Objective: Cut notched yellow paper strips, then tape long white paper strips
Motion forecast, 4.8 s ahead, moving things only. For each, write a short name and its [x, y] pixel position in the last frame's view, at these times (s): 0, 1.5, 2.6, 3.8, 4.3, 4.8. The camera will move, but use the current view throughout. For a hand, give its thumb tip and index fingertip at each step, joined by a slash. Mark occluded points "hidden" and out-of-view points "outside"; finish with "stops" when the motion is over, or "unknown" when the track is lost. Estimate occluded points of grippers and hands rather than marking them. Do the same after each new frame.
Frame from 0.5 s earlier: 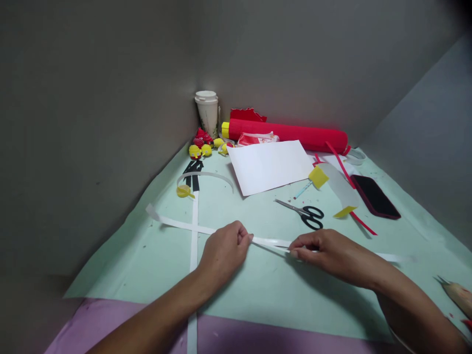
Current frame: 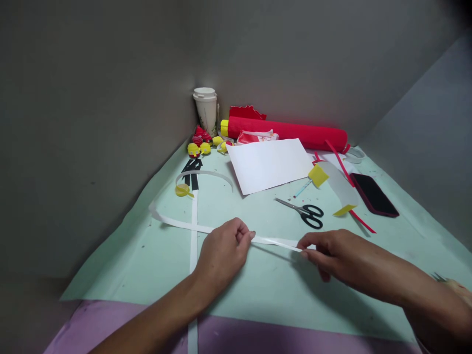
left hand: [250, 233]/[246, 242] [246, 236]/[243, 244] [245, 237]/[243, 244] [243, 238]/[242, 244] [245, 238]/[244, 239] [246, 245]/[252, 250]
right hand: [307, 251]/[300, 259] [297, 242]/[296, 251] stops

